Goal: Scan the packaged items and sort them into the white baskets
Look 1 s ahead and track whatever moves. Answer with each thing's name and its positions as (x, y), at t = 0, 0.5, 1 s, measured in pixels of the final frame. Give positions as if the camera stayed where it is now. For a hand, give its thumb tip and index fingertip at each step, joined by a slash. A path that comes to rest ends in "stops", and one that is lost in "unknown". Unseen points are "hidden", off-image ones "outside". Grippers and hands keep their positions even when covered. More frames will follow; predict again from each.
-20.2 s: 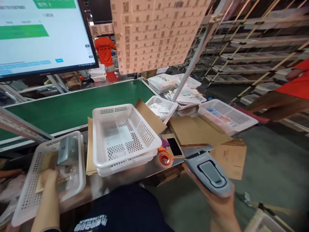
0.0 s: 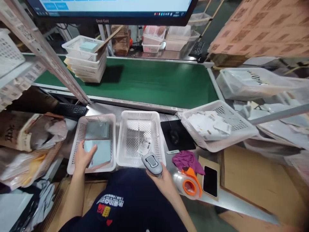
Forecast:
grey handheld barcode scanner: (152, 164) (144, 164) (155, 161)
light blue flat package: (98, 152) (134, 133) (141, 131)
left hand: (95, 144)/(84, 139) (120, 125)/(114, 119) (97, 131)/(89, 132)
right hand: (148, 168)/(150, 163) (145, 172)/(142, 164) (150, 167)/(152, 160)

